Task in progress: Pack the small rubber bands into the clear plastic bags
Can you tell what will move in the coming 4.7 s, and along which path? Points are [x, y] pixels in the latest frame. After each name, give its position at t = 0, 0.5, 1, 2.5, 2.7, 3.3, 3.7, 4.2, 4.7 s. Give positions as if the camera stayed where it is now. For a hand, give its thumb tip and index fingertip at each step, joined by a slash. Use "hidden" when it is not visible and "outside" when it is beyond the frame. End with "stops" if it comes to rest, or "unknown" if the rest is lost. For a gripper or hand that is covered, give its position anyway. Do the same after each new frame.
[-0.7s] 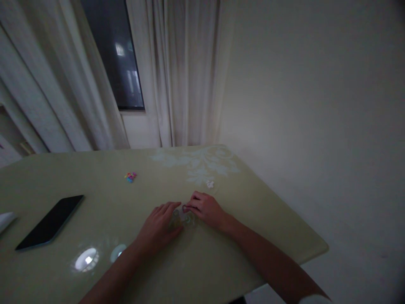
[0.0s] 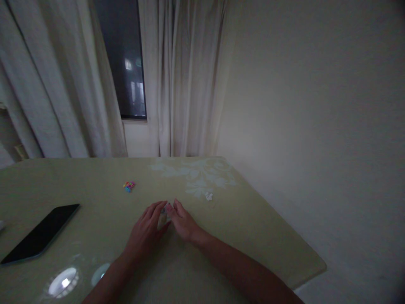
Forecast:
small clear plastic container: [166, 213] [168, 214] [163, 215] [152, 212] stops
pile of pastel rubber bands: [177, 223] [173, 216] [174, 226] [173, 237] [175, 234] [172, 238] [170, 240] [172, 239] [173, 242]
left hand: [167, 219]/[168, 205] [165, 222]/[172, 203] [161, 224]/[164, 199] [174, 245]/[178, 229] [170, 231]/[175, 224] [166, 239]/[171, 228] [159, 254]/[168, 225] [163, 235]/[165, 229] [171, 233]/[169, 235]
right hand: [167, 206]/[168, 200] [181, 198]/[165, 208] [180, 196]/[168, 212] [178, 238]/[175, 234] [178, 224]/[172, 226] [170, 232]/[166, 233] [178, 256]/[168, 228] [176, 230]/[169, 227] [173, 231]/[170, 233]

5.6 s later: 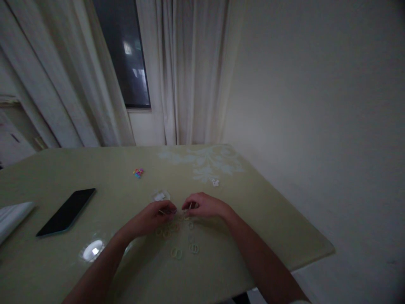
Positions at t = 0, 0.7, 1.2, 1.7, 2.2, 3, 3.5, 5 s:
pile of pastel rubber bands: [179, 228] [184, 234] [182, 230] [188, 227] [181, 226] [179, 227] [183, 227] [183, 224]
left hand: [172, 216]/[175, 214] [176, 238]/[182, 223] [174, 215]/[178, 216] [180, 229]/[185, 221] [176, 225]/[181, 219] [176, 216]/[180, 215] [178, 227]/[179, 228] [178, 217]/[180, 219]
right hand: [187, 216]/[182, 211] [193, 242]/[186, 221] [191, 207]/[185, 208] [193, 228]/[186, 216] [185, 220]/[183, 217] [190, 219]/[186, 215] [185, 222]/[184, 220] [185, 214]/[184, 214]

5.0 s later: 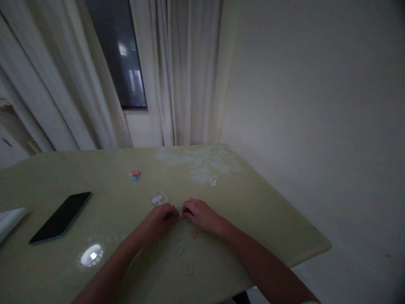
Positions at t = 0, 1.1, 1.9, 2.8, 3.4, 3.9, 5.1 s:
left hand: [176, 218]/[178, 220] [175, 207]/[180, 205] [175, 206]/[177, 207] [181, 205]/[176, 208] [178, 204]/[177, 204] [174, 199]/[170, 201] [181, 207]/[177, 206]
right hand: [184, 215]/[183, 215] [191, 206]/[186, 208] [183, 211]/[186, 212] [181, 203]/[184, 207] [180, 203]/[180, 207] [184, 217]/[183, 216] [178, 208]/[180, 207]

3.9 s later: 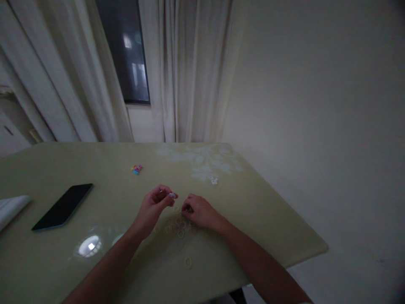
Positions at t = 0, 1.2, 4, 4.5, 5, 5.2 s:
small bunch of pale blue rubber bands: [173, 196] [179, 203] [181, 200] [179, 201] [182, 196] [182, 197]
left hand: [175, 194]/[170, 196] [181, 203]/[177, 202] unknown
right hand: [183, 213]/[182, 212] [178, 204]/[180, 203] [180, 202]/[182, 203] [180, 203]/[181, 204] [180, 199]/[182, 200] [182, 198]/[182, 199]

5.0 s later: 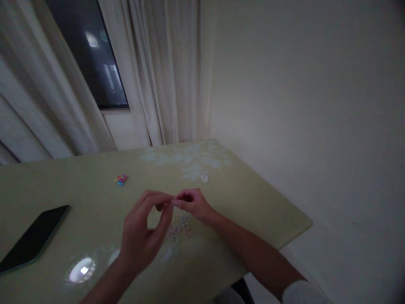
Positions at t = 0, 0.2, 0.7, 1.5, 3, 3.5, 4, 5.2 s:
small bunch of pale blue rubber bands: [173, 200] [173, 202] [165, 206] [172, 215] [175, 215] [174, 214] [170, 211] [171, 212]
right hand: [171, 204]/[174, 205] [172, 203]/[174, 203] [183, 207]/[184, 207] [179, 210]/[180, 211] [177, 215]/[178, 213] [173, 216]/[177, 213] [180, 212]/[181, 211] [173, 213]/[175, 213]

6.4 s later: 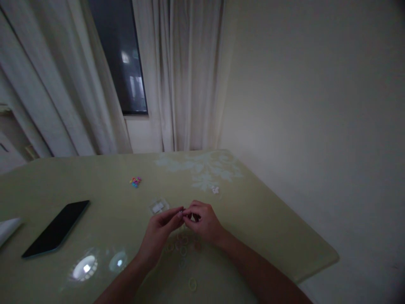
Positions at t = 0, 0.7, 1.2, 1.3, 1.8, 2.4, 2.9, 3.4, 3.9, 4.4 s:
small clear plastic container: [159, 207] [173, 213] [174, 214] [174, 214] [173, 213] [176, 210] stops
small bunch of pale blue rubber bands: [182, 215] [174, 206] hidden hidden hidden [171, 208] [171, 208] [171, 208] [171, 208] hidden
yellow rubber band: hidden hidden hidden hidden hidden [188, 222] [190, 221] [190, 219] [189, 217] [181, 217]
left hand: [183, 214]/[185, 208] [174, 219]/[171, 202] [179, 221]/[175, 205] [179, 220]/[174, 204] [177, 218]/[173, 200] [181, 224]/[184, 229] [177, 228]/[181, 232] [171, 231]/[176, 235] [178, 225]/[176, 231] [182, 216]/[177, 223]
right hand: [182, 219]/[180, 218] [176, 207]/[176, 207] [171, 208]/[169, 207] [171, 208]/[168, 207] [169, 206]/[167, 206] [190, 225]/[189, 224] [192, 223]/[190, 222] [192, 220]/[190, 219] [190, 219]/[189, 218] [180, 217]/[184, 215]

